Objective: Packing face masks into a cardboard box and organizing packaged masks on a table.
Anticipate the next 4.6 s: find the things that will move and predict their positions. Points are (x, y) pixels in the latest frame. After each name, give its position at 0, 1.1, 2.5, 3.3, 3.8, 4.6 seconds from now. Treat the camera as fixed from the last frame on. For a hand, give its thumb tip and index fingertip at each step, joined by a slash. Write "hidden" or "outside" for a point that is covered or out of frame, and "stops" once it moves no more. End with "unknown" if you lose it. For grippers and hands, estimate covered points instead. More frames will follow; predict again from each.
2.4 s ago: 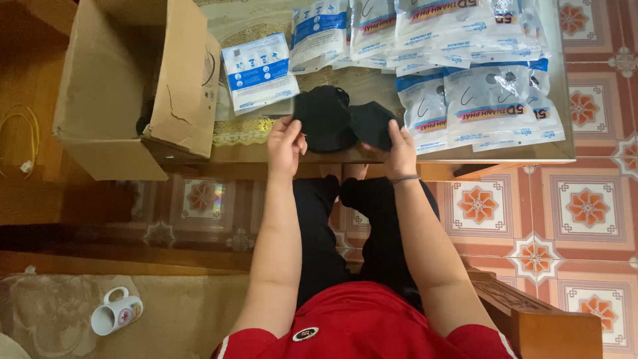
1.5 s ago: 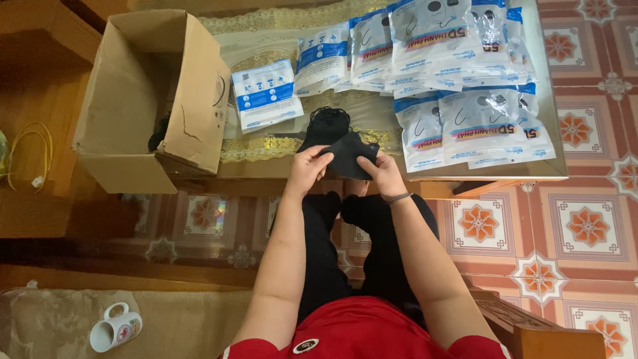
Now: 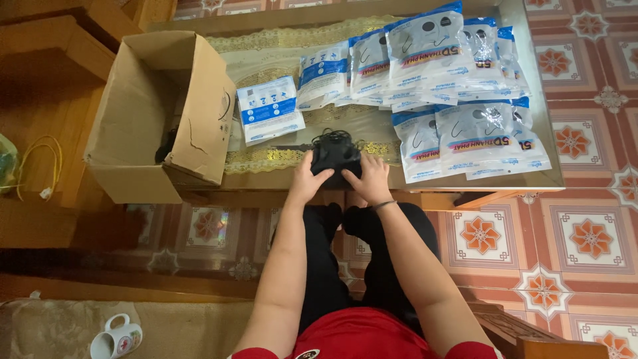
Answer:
stack of black face masks: (336, 162) (338, 163) (341, 185) (343, 163) (334, 167) (234, 164)
left hand: (335, 172)/(321, 155) (338, 165)/(330, 153) (352, 195)/(348, 175) (344, 178)/(332, 156) (341, 171)/(330, 164) (237, 167)/(236, 168)
right hand: (342, 173)/(356, 155) (343, 171)/(356, 152) (344, 181)/(355, 144) (350, 171)/(359, 150) (346, 171)/(357, 147) (273, 138)/(267, 123)

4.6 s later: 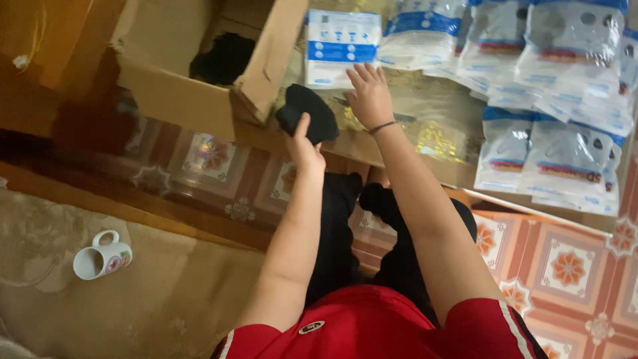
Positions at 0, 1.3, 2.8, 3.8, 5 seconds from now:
stack of black face masks: (308, 114) (325, 117) (367, 182) (368, 188) (368, 179)
white and blue mask pouch: (342, 50) (367, 60) (415, 149) (421, 157) (394, 149)
left hand: (306, 116)/(297, 114) (327, 116)/(312, 113) (373, 184)/(370, 153) (381, 164)/(376, 156) (379, 178)/(371, 173)
right hand: (346, 91)/(347, 70) (377, 57)/(382, 55) (387, 168)/(390, 166) (399, 171)/(401, 176) (387, 175)/(390, 173)

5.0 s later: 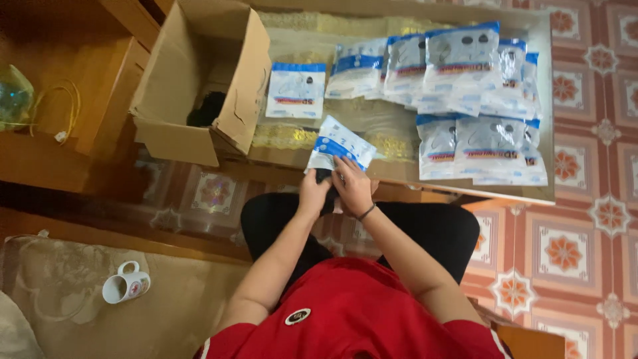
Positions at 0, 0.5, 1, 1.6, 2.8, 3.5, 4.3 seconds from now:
stack of black face masks: (324, 179) (326, 176) (338, 155) hidden hidden hidden hidden
white and blue mask pouch: (341, 152) (342, 153) (343, 150) (338, 187) (354, 188) (432, 141) (447, 141)
left hand: (332, 177)/(326, 174) (334, 174)/(324, 160) (333, 172)/(336, 153) (328, 174)/(321, 173) (334, 153)/(325, 171) (330, 143)/(329, 163) (333, 155)/(332, 171)
right hand: (333, 171)/(336, 169) (331, 171)/(335, 172) (347, 155)/(351, 156) (346, 169)/(342, 167) (372, 177)/(381, 185) (441, 163)/(438, 169) (438, 168)/(451, 173)

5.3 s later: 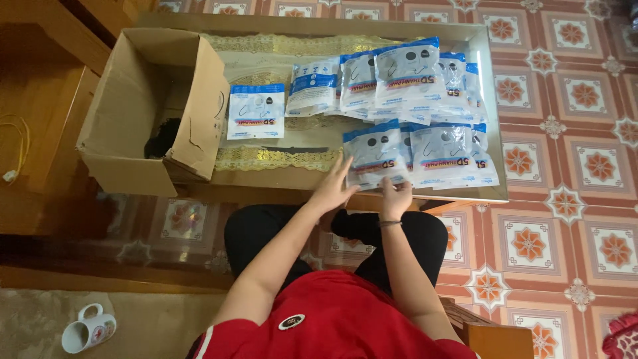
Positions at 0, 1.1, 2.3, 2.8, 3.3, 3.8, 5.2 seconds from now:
thick stack of black face masks: (162, 139) (162, 139) (191, 151) (185, 159) (183, 160) (180, 161) (287, 172)
left hand: (359, 188)/(354, 155) (267, 167)/(270, 155) (180, 141)/(203, 126) (177, 161)/(200, 127) (176, 160)/(179, 153) (173, 157)/(175, 151) (278, 177)/(265, 156)
right hand: (387, 179)/(396, 182) (302, 166)/(302, 164) (297, 159)/(298, 161) (297, 160)/(299, 161) (295, 158)/(297, 161) (295, 158)/(297, 160) (290, 168)/(292, 150)

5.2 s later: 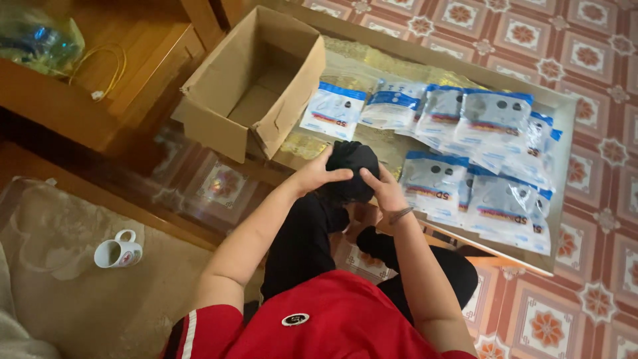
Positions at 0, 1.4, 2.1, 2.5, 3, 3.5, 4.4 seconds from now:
thick stack of black face masks: (352, 172) (358, 216) (346, 238) (336, 225) (372, 190) (384, 170) (398, 172)
left hand: (346, 174)/(336, 151) (353, 218)/(355, 197) (350, 232)/(353, 209) (337, 219)/(337, 197) (379, 217)/(393, 211) (369, 163)/(358, 146) (350, 150)/(346, 149)
right hand: (359, 169)/(364, 154) (365, 212)/(374, 193) (344, 242)/(357, 216) (368, 235)/(368, 226) (400, 192)/(370, 195) (403, 171)/(385, 171) (402, 179)/(397, 175)

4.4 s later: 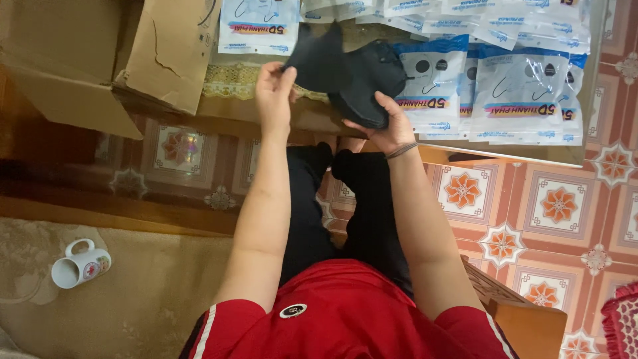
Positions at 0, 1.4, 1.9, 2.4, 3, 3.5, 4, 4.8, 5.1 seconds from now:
thick stack of black face masks: (369, 84) (353, 96) (362, 96) (364, 96) (371, 90) (383, 78) (371, 80) (365, 83) (357, 87)
single black face mask: (316, 60) (304, 71) (304, 71) (304, 71) (304, 71) hidden hidden hidden hidden
single black face mask: hidden (340, 93) (330, 87) (329, 84) (321, 75) (314, 84) (306, 89) stops
left hand: (292, 71)/(287, 71) (321, 88)/(313, 86) (302, 80)/(296, 80) (300, 79)/(295, 79) (292, 77)/(290, 79) (284, 86)/(285, 86) (284, 78)/(284, 77) (278, 77)/(283, 75) (294, 86)/(286, 69)
right hand: (376, 94)/(369, 87) (359, 103)/(356, 92) (357, 109)/(359, 91) (355, 108)/(358, 91) (367, 102)/(370, 89) (389, 95)/(384, 85) (380, 99)/(380, 89) (373, 101)/(373, 90) (366, 104)/(366, 97)

